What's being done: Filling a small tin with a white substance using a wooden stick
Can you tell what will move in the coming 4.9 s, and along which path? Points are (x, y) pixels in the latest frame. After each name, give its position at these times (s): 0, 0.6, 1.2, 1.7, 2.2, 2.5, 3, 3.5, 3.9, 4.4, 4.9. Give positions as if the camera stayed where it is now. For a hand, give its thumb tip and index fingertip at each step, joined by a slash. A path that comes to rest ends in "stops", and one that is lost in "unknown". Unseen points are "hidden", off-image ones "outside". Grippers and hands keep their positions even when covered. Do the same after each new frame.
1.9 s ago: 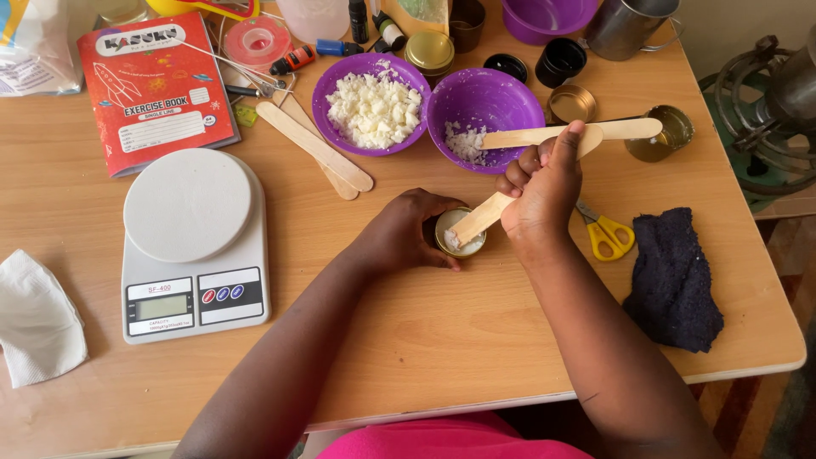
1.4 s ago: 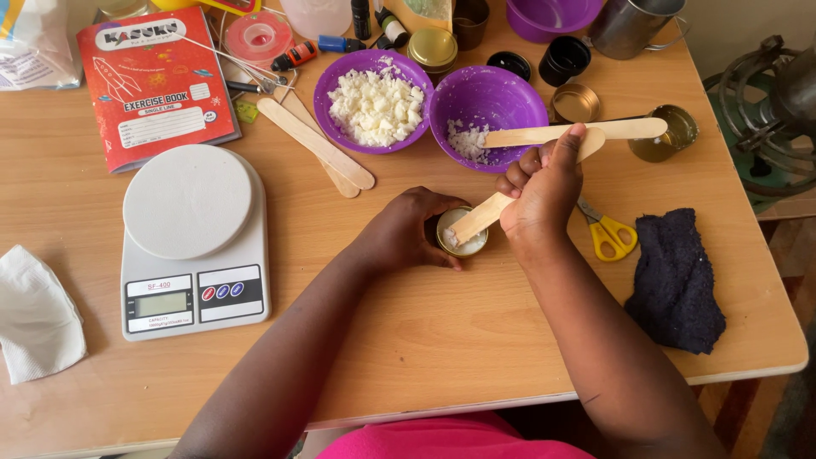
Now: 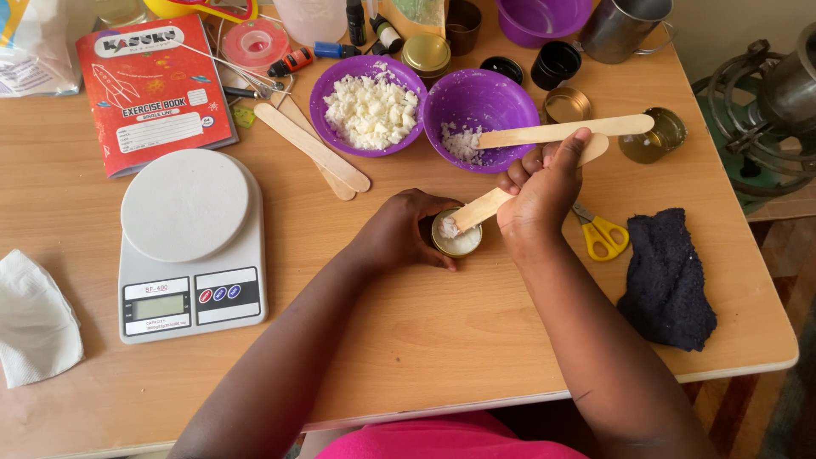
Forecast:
wide wooden stick: (528, 184) (525, 181) (513, 183) (530, 180) (525, 180) (521, 181) (525, 182) (530, 179) (518, 184) (535, 176) (547, 168)
right hand: (590, 128)/(547, 163) (581, 124)/(542, 162) (567, 122)/(532, 160) (589, 122)/(548, 160) (582, 121)/(542, 163) (577, 123)/(536, 163) (584, 123)/(545, 163) (582, 119)/(544, 160) (569, 127)/(534, 167) (595, 115)/(558, 158) (604, 107)/(566, 152)

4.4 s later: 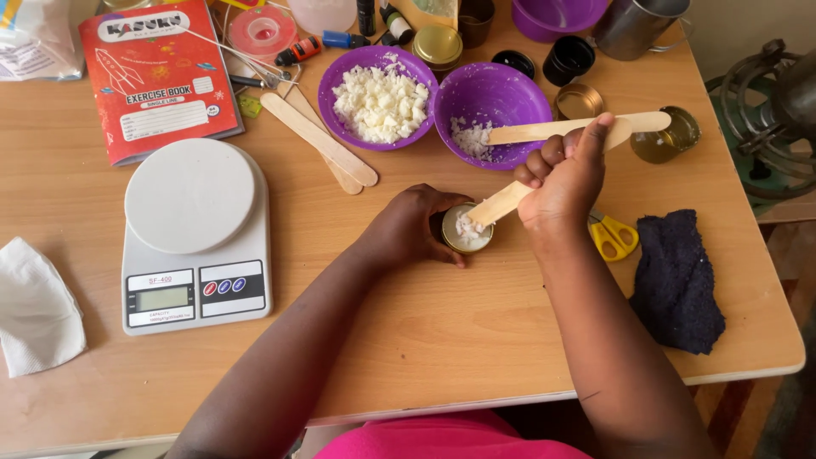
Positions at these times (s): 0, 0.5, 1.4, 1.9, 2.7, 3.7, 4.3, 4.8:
wide wooden stick: (548, 173) (562, 166) (537, 179) (533, 187) (548, 177) (551, 174) (550, 175) (545, 175)
right hand: (613, 113)/(573, 156) (625, 104)/(582, 150) (588, 118)/(554, 160) (592, 131)/(554, 169) (613, 120)/(568, 160) (616, 121)/(572, 161) (613, 122)/(569, 161) (607, 122)/(563, 161)

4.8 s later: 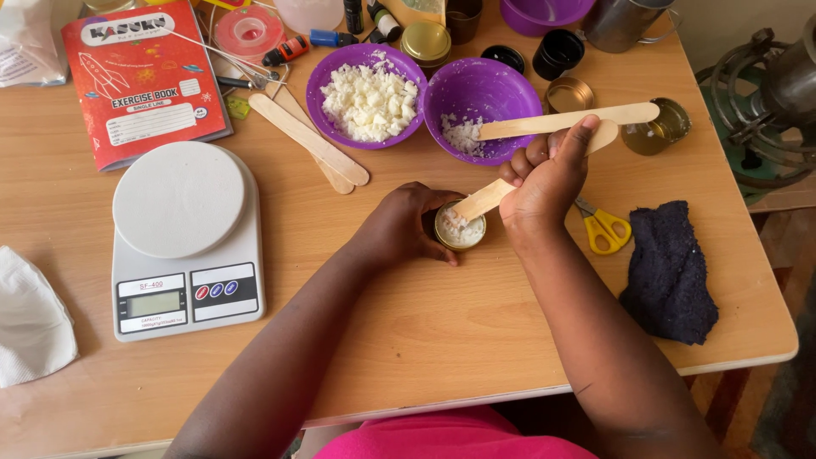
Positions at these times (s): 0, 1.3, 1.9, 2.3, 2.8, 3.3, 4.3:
small gold tin with white wax: (460, 226) (457, 224) (459, 223) (459, 222) (457, 224) (453, 171) (485, 77)
wide wooden stick: (535, 170) (534, 167) (519, 175) (519, 177) (531, 167) (559, 165) (540, 155)
left hand: (466, 277)/(470, 200) (463, 275)/(465, 201) (463, 276)/(465, 201) (463, 276)/(467, 201) (465, 272)/(465, 200) (470, 203)/(454, 136) (465, 83)/(501, 52)
right hand: (596, 114)/(553, 154) (594, 106)/(555, 151) (571, 114)/(539, 157) (575, 123)/(539, 162) (593, 108)/(553, 153) (574, 121)/(556, 163) (508, 131)/(497, 134)

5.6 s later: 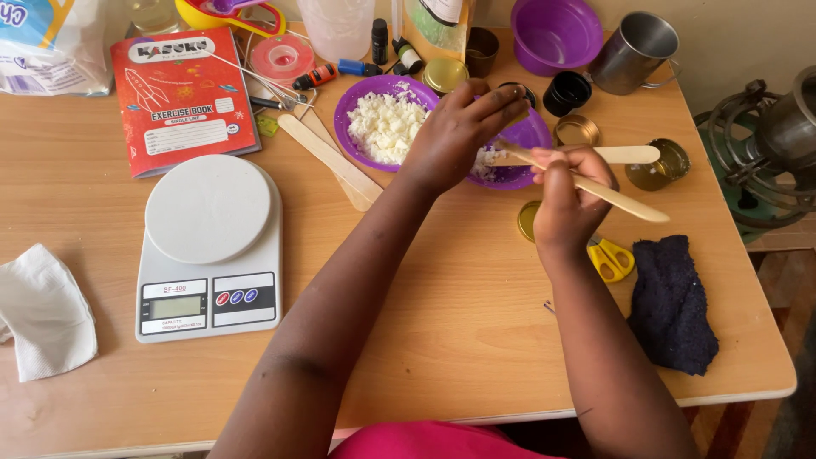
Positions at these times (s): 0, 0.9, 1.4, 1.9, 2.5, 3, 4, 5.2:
small gold tin with white wax: (495, 112) (465, 96) (466, 261) stops
wide wooden stick: (581, 182) (606, 159) (528, 176) (529, 186) (522, 197) (521, 203) (526, 200) (542, 202)
left hand: (490, 122)/(529, 98) (464, 118)/(457, 72) (459, 294)/(472, 238) (474, 297)/(471, 229) (471, 299)/(475, 234) (476, 307)/(480, 237) (478, 302)/(479, 235) (474, 302)/(474, 233)
right hand: (557, 158)/(539, 157) (605, 127)/(570, 139) (500, 151)/(492, 190) (534, 144)/(520, 166) (557, 149)/(528, 177) (555, 154)/(527, 183) (561, 150)/(533, 179) (585, 158)/(552, 185)

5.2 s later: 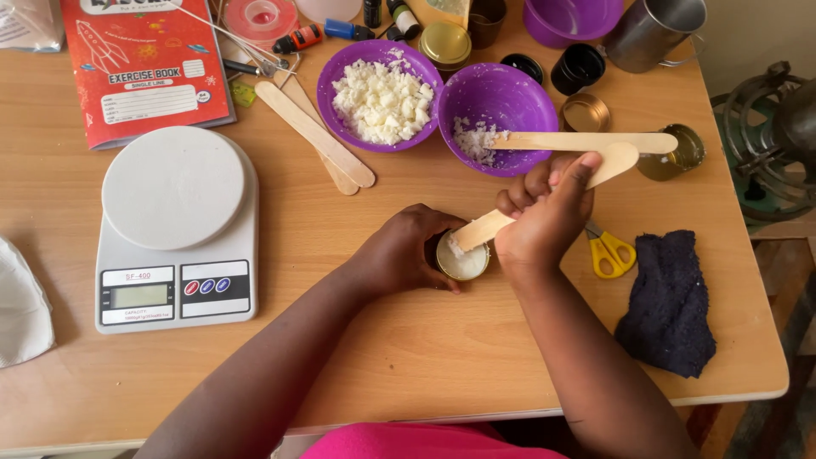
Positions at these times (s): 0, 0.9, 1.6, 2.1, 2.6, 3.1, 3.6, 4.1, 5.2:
wide wooden stick: (544, 198) (541, 195) (515, 188) (545, 187) (527, 197) (525, 202) (525, 209) (525, 208) (511, 192)
right hand: (597, 151)/(557, 179) (595, 147)/(553, 181) (564, 150)/(524, 191) (594, 134)/(552, 170) (569, 135)/(536, 176) (562, 142)/(536, 179) (565, 157)/(537, 187) (567, 160)/(541, 184) (501, 174)/(510, 171)

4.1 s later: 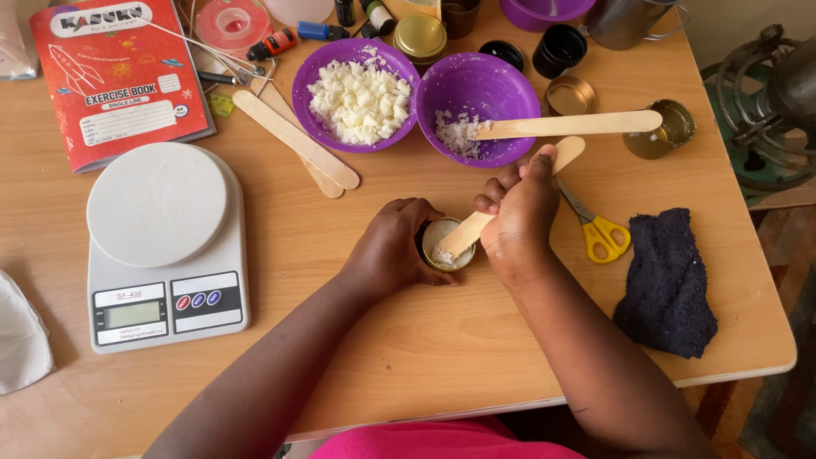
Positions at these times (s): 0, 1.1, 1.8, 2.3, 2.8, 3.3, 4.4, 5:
small gold tin with white wax: (447, 245) (446, 256) (447, 253) (445, 253) (444, 253) (446, 253) (472, 92) (477, 91)
wide wooden stick: (511, 198) (488, 185) (491, 202) (472, 211) (516, 203) (497, 211) (562, 139) (568, 143)
left hand: (454, 292)/(443, 220) (453, 305)/(450, 230) (453, 293)/(450, 227) (454, 293)/(448, 226) (453, 294)/(450, 229) (451, 298)/(450, 227) (448, 110)/(479, 60) (456, 101)/(485, 67)
right hand: (550, 146)/(525, 173) (475, 168)/(487, 163) (507, 165)/(487, 171) (471, 194)/(450, 218) (550, 180)/(507, 209) (518, 186)/(486, 214) (562, 121)/(546, 117) (554, 120)/(538, 118)

